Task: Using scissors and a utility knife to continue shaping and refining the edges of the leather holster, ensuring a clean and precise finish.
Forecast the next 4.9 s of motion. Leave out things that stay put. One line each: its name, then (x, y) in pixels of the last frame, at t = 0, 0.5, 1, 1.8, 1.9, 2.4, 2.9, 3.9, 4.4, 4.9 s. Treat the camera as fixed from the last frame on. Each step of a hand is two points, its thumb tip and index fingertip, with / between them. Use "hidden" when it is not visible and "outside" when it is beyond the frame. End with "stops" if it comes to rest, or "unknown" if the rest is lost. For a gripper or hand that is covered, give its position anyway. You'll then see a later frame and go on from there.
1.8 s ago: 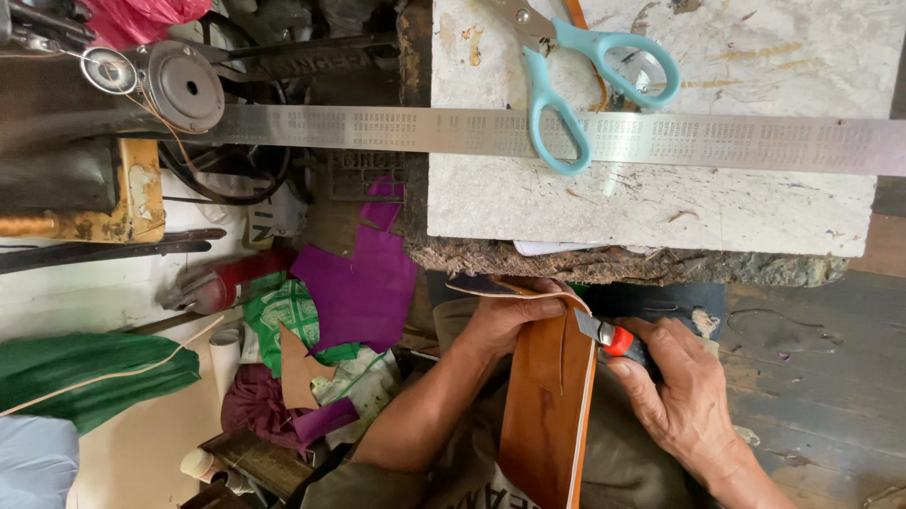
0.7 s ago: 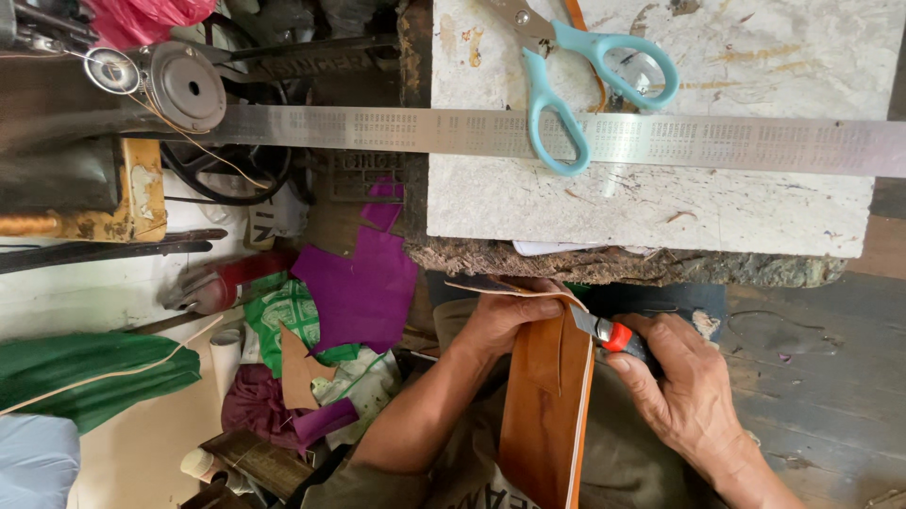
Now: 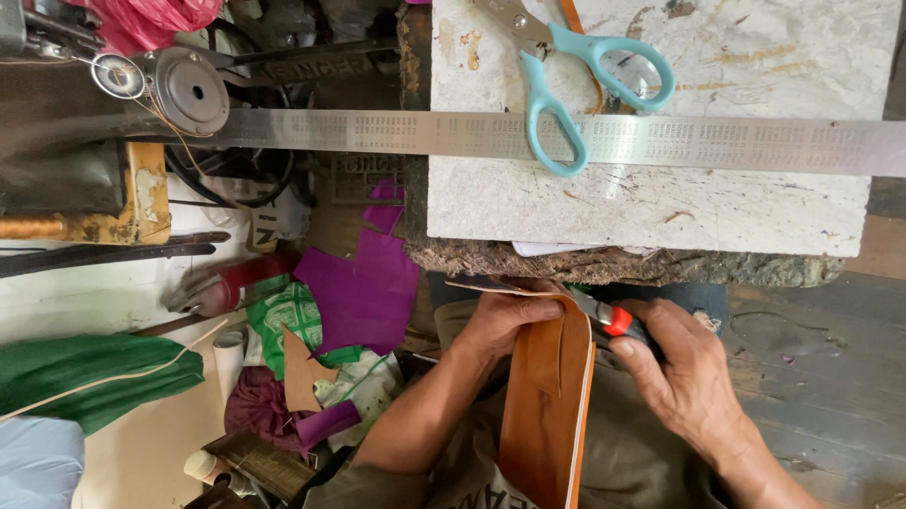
tan leather holster: (546, 393) (545, 394) (545, 394) (546, 396) (546, 396) (543, 389) (531, 405) (528, 347) (467, 334) (519, 205)
red and black utility knife: (623, 324) (628, 345) (620, 336) (631, 338) (622, 327) (669, 306) (695, 319) (694, 381) (641, 384) (665, 335)
left hand: (555, 309)/(562, 300) (555, 309)/(571, 307) (556, 310)/(567, 301) (555, 311)/(573, 306) (556, 310)/(566, 298) (558, 312)/(557, 296) (550, 354)/(548, 346) (435, 469)/(466, 381) (475, 374)/(469, 358) (462, 254)/(382, 169)
right hand: (623, 344)/(619, 316) (625, 364)/(619, 330) (616, 354)/(611, 319) (626, 357)/(625, 321) (620, 346)/(619, 308) (623, 329)/(612, 310) (642, 346)/(635, 301) (609, 380)/(642, 323) (563, 403)/(559, 395) (578, 349)/(594, 343)

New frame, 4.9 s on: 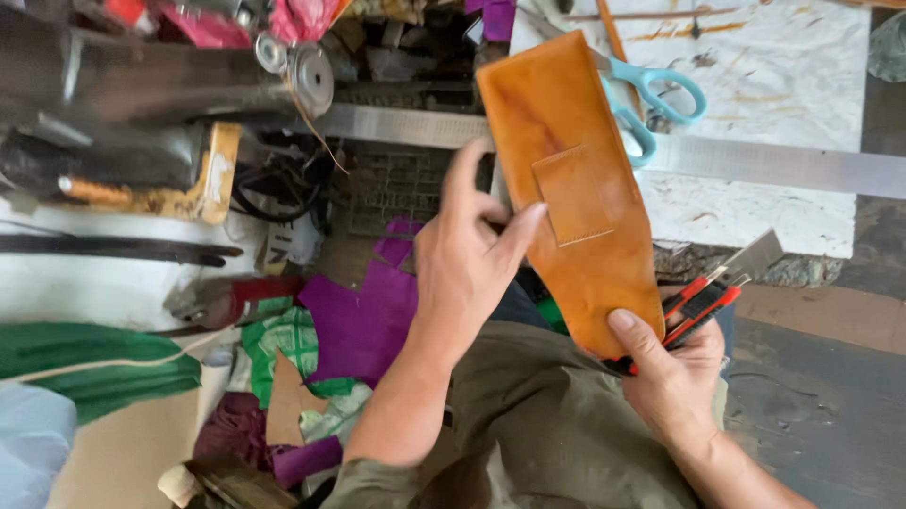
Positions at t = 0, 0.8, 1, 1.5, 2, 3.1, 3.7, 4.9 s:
tan leather holster: (575, 191) (622, 186) (629, 184) (623, 182) (621, 180) (617, 185) (597, 195) (602, 198)
red and black utility knife: (699, 301) (703, 321) (671, 324) (660, 324) (661, 317) (672, 322) (688, 317) (690, 306)
left hand: (538, 213)/(479, 140) (649, 267)/(678, 252) (661, 263)/(690, 252) (663, 260)/(690, 250) (663, 264)/(689, 251) (656, 272)/(687, 258) (643, 280)/(667, 259) (629, 289)/(659, 273)
right hand: (622, 315)/(634, 314) (722, 334)/(680, 311) (689, 336)/(666, 314) (678, 333)/(651, 317) (677, 325)/(653, 309) (684, 330)/(650, 325) (684, 324)/(656, 317) (689, 318)/(659, 302)

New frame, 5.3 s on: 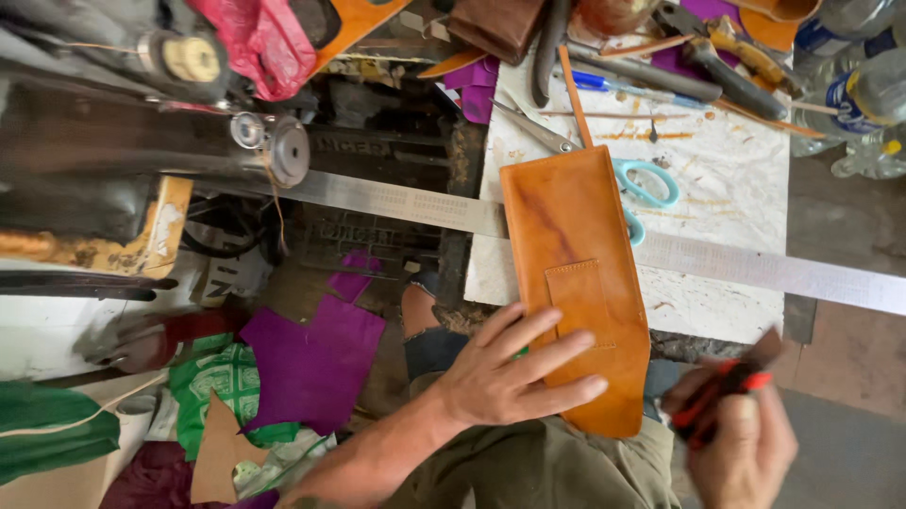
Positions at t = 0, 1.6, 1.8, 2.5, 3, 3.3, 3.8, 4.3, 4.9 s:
tan leather holster: (578, 283) (618, 379) (618, 379) (618, 379) (578, 270) (586, 268) (590, 234) (718, 186) (709, 217)
red and black utility knife: (722, 393) hidden hidden hidden (793, 221) stops

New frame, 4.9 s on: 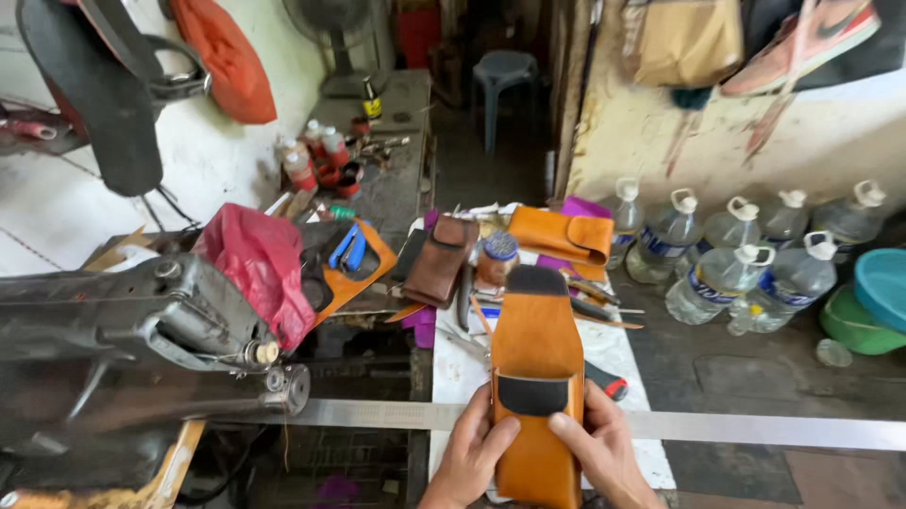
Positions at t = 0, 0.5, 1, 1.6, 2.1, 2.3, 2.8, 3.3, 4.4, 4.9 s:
tan leather holster: (537, 393) (536, 399) (546, 403) (546, 401) (537, 401) (536, 397) (534, 400) (535, 419) (562, 403) (563, 400)
left hand: (513, 413)/(518, 377) (514, 419)/(499, 376) (491, 409)/(497, 408) (494, 412)/(504, 407) (488, 405)/(497, 399) (488, 402)/(497, 396) (490, 405)/(493, 381) (501, 413)/(509, 380) (529, 489)/(533, 418) (512, 488)/(521, 434)
right hand: (552, 414)/(551, 395) (557, 409)/(567, 419) (577, 438)/(574, 409) (584, 432)/(571, 410) (572, 431)/(562, 401) (574, 428)/(566, 400) (573, 420)/(564, 389) (576, 405)/(553, 385) (614, 389)/(577, 383) (610, 390)/(573, 378)

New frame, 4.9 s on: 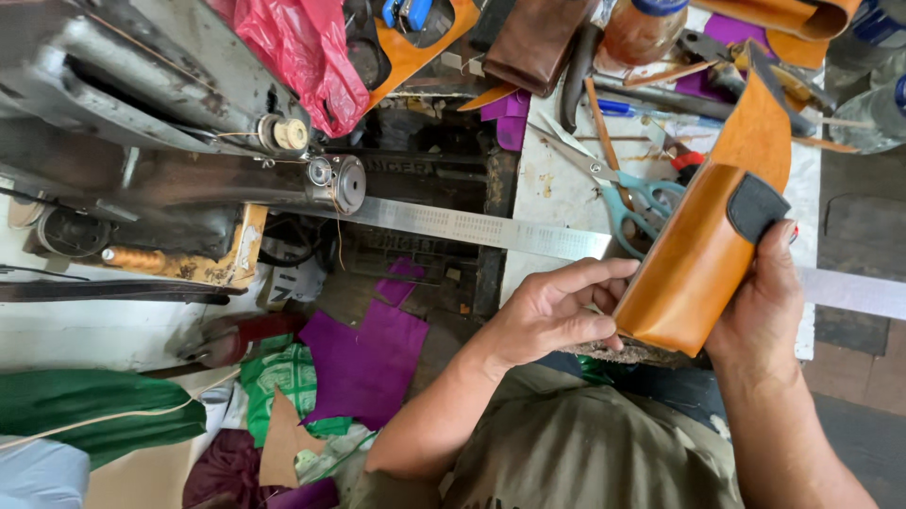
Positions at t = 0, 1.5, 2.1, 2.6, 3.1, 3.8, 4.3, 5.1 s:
tan leather holster: (704, 233) (474, 406) (538, 405) (578, 401) (580, 405) (587, 410) (587, 406) (590, 402)
red and black utility knife: (688, 163) (688, 163) (722, 313) (752, 441) (697, 431) (678, 413) (663, 396) (673, 385)
left hand: (610, 329)/(636, 269) (437, 407)/(442, 369) (549, 430)/(537, 387) (588, 411)/(586, 385) (588, 418)/(587, 389) (595, 421)/(595, 392) (594, 416)/(593, 387) (596, 414)/(596, 382)
right hand: (791, 230)/(723, 205) (686, 389)/(672, 382) unknown

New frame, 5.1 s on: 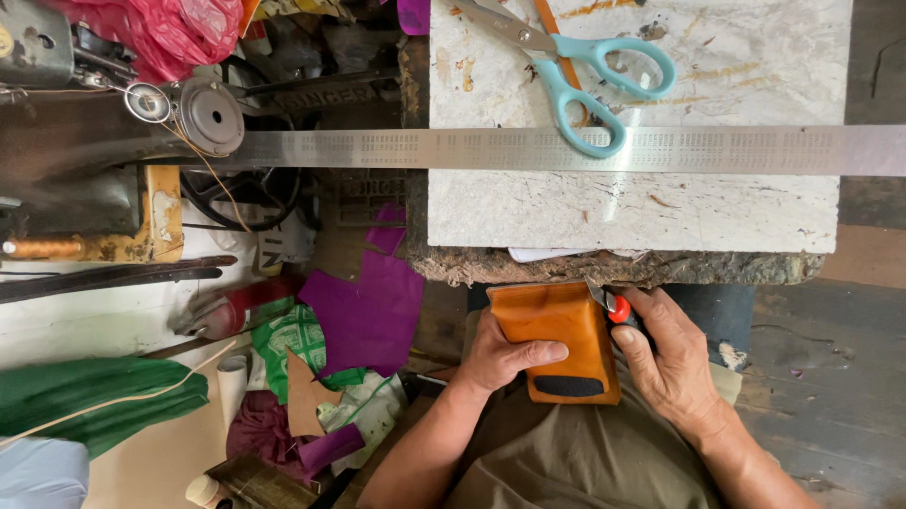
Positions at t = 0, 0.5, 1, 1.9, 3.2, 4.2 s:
tan leather holster: (555, 336) (555, 337) (555, 336) (556, 334) (531, 324) (531, 324)
red and black utility knife: (621, 312) (624, 312) (625, 310) (635, 311) stops
left hand: (560, 349)/(563, 312) (561, 350)/(563, 313) (559, 350)/(562, 317) (560, 348)/(560, 319) (535, 347)/(540, 312) (535, 347)/(539, 311)
right hand: (623, 331)/(619, 291) (627, 331)/(622, 293) (627, 334)/(623, 297) (639, 343)/(632, 298) (637, 344)/(639, 288) (632, 340)/(642, 293)

